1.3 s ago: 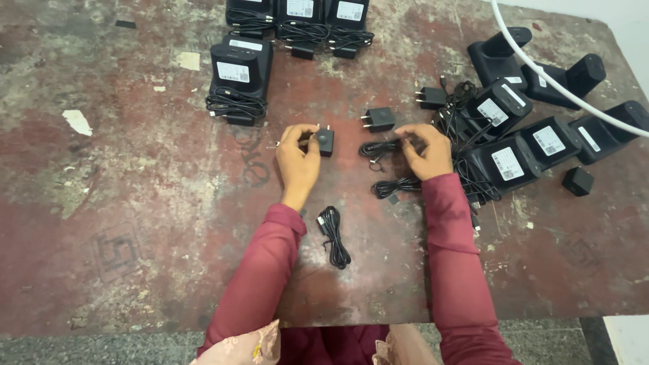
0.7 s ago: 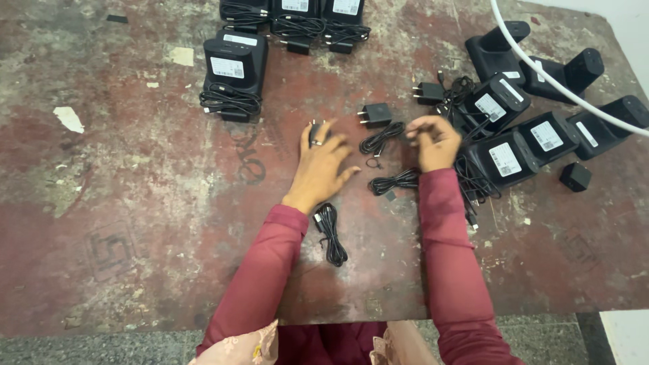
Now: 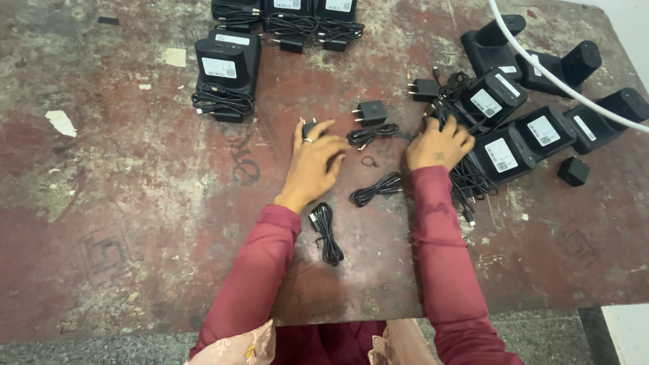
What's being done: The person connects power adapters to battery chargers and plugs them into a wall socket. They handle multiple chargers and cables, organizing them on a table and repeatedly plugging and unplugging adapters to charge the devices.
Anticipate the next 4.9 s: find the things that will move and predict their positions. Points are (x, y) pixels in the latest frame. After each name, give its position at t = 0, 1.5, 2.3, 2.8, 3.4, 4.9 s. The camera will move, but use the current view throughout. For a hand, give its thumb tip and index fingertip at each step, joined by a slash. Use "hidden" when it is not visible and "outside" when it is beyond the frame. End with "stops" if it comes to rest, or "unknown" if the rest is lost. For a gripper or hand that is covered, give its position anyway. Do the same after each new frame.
black two-pin power adapter with lead attached: (442, 115) (397, 116) (384, 131) (390, 144) (392, 140) (401, 81)
long black charging cable: (451, 106) (273, 126) (283, 104) (295, 124) (308, 112) (300, 112)
black two-pin power adapter: (311, 131) (313, 149) stops
left hand: (340, 159)/(347, 151) (268, 119)/(261, 87) (295, 120)/(283, 120) (303, 142)/(294, 150) (307, 109)/(319, 103) (310, 118)/(288, 105)
right hand: (424, 133)/(429, 118) (360, 137)/(366, 130) (416, 87)/(417, 95) (429, 107)/(429, 110) (404, 140)/(411, 109) (420, 92)/(403, 95)

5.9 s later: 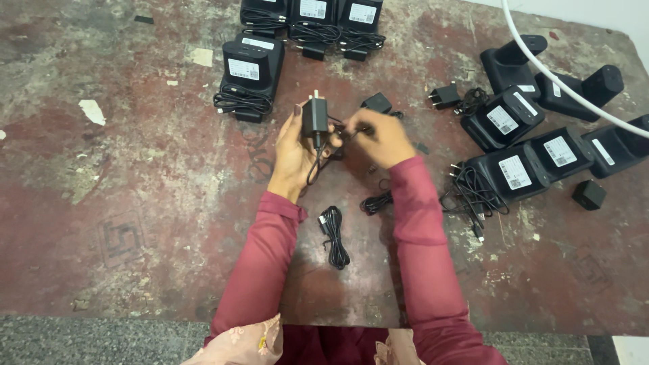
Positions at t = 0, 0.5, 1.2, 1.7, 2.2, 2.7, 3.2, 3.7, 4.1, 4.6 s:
black two-pin power adapter with lead attached: (315, 116) (284, 107) (335, 119) (349, 118) (358, 134) (359, 137) (358, 143) (347, 127) (337, 122) (341, 98)
long black charging cable: (337, 142) (417, 96) (399, 142) (393, 129) (365, 175) (364, 179) (362, 180) (360, 178) (360, 177) (397, 154)
left hand: (292, 110)/(315, 102) (263, 111)/(278, 99) (314, 118)/(328, 105) (343, 133)/(335, 102) (347, 148)/(350, 124) (342, 150)/(350, 126) (343, 153)/(355, 131) (338, 144)/(332, 120) (331, 138)/(324, 116) (341, 131)/(333, 103)
right hand: (355, 133)/(351, 117) (425, 113)/(438, 89) (410, 161)/(395, 156) (369, 128)/(370, 102) (371, 143)/(364, 122) (372, 143)/(364, 123) (370, 150)/(362, 128) (356, 138)/(356, 118) (351, 142)/(347, 105) (355, 108)/(361, 88)

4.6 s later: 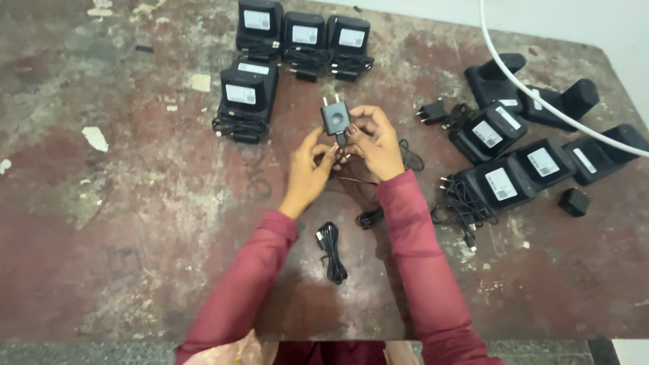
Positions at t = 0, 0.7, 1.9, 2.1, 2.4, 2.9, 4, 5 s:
black two-pin power adapter with lead attached: (336, 117) (382, 54) outside outside outside outside outside outside
long black charging cable: (390, 167) (400, 164) (392, 137) (390, 120) (372, 40) outside outside outside
left hand: (337, 147)/(328, 121) (301, 63)/(339, 56) outside outside outside outside outside outside
right hand: (349, 126)/(354, 108) (406, 82)/(405, 32) outside outside outside outside outside outside

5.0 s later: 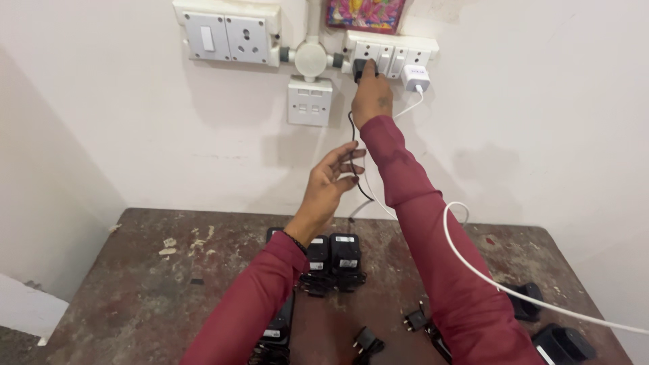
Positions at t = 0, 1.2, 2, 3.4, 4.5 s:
long black charging cable: (357, 172) (349, 196) (339, 301) (361, 345) outside
left hand: (354, 182)/(357, 143) (344, 194)/(332, 169) (331, 261)/(330, 247) outside/(353, 337) outside/(331, 357)
right hand: (366, 82)/(372, 59) (338, 213)/(333, 211) (354, 306)/(335, 300) (371, 341)/(361, 332) (347, 364)/(351, 346)

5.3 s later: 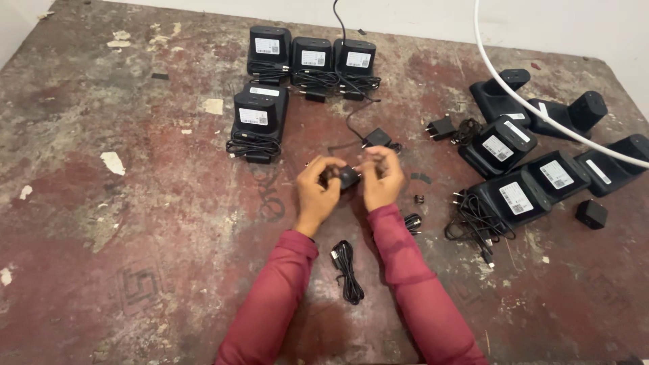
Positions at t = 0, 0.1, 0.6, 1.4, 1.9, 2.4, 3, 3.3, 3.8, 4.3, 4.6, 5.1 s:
long black charging cable: (353, 137) (353, 138) (352, 135) (349, 132) (405, 118) (400, 107) (295, 100) (287, 107) (294, 116) (297, 125) (314, 119) (342, 111)
black charging dock with white labels: (498, 147) (498, 147) (498, 147) (498, 147) (494, 139) (458, 138) (358, 101) (325, 118) (324, 143) (321, 139) (318, 145) (323, 147)
black two-pin power adapter: (441, 128) (441, 128) (441, 128) (441, 128) (441, 128) (431, 119) (421, 117) stops
loosely coiled black cable: (467, 131) (467, 131) (467, 131) (467, 131) (467, 131) (454, 115) (449, 126) stops
left hand: (332, 179)/(340, 166) (327, 176)/(334, 174) (317, 168)/(319, 147) (338, 176)/(349, 170) (399, 192)/(413, 180) (403, 184)/(415, 176) (274, 152)/(277, 146) (272, 152)/(276, 145) (289, 148)/(289, 144) (307, 148)/(293, 140) (310, 152)/(285, 128) (330, 164)/(300, 127)
right hand: (365, 157)/(368, 148) (376, 151)/(380, 143) (387, 147)/(391, 141) (442, 140)/(445, 134) (465, 142)/(500, 114) (462, 146)/(484, 125) (355, 124)/(358, 106) (325, 135)/(325, 118) (327, 147)/(329, 128) (315, 148)/(310, 133) (333, 139)/(329, 128) (352, 130)/(351, 118)

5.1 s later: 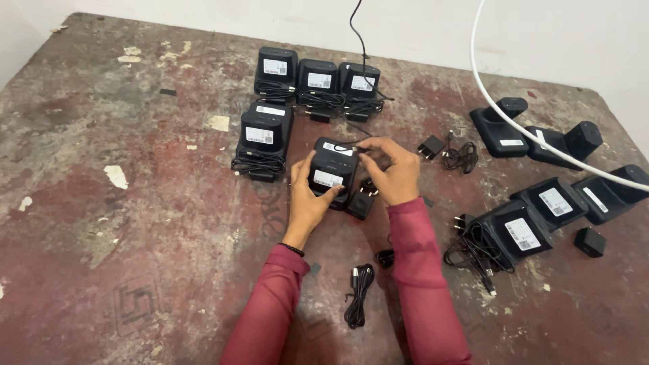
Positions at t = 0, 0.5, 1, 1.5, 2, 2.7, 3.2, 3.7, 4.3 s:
long black charging cable: (355, 137) (349, 132) (357, 137) (360, 140) (355, 138) (354, 135) (354, 138) (357, 163) (362, 152)
black charging dock with white labels: (332, 170) (319, 148) (316, 149) (322, 149) (325, 148) (321, 148) (323, 147) (324, 148) (335, 153)
black two-pin power adapter: (360, 205) (360, 205) (360, 205) (360, 205) (360, 205) (360, 205) (367, 199) (390, 193) (390, 193)
left hand: (340, 188)/(312, 150) (342, 184)/(319, 167) (336, 186)/(328, 165) (339, 187)/(338, 170) (339, 189)/(340, 172) (339, 189)/(336, 169) (335, 190)/(338, 170) (336, 191)/(338, 171) (341, 196)/(344, 177)
right hand: (364, 156)/(364, 145) (352, 163)/(357, 151) (341, 193)/(346, 192) (344, 193)/(349, 192) (342, 195)/(348, 195) (342, 201)/(359, 183) (353, 201)/(358, 188) (348, 200)/(351, 201) (350, 199)/(346, 215)

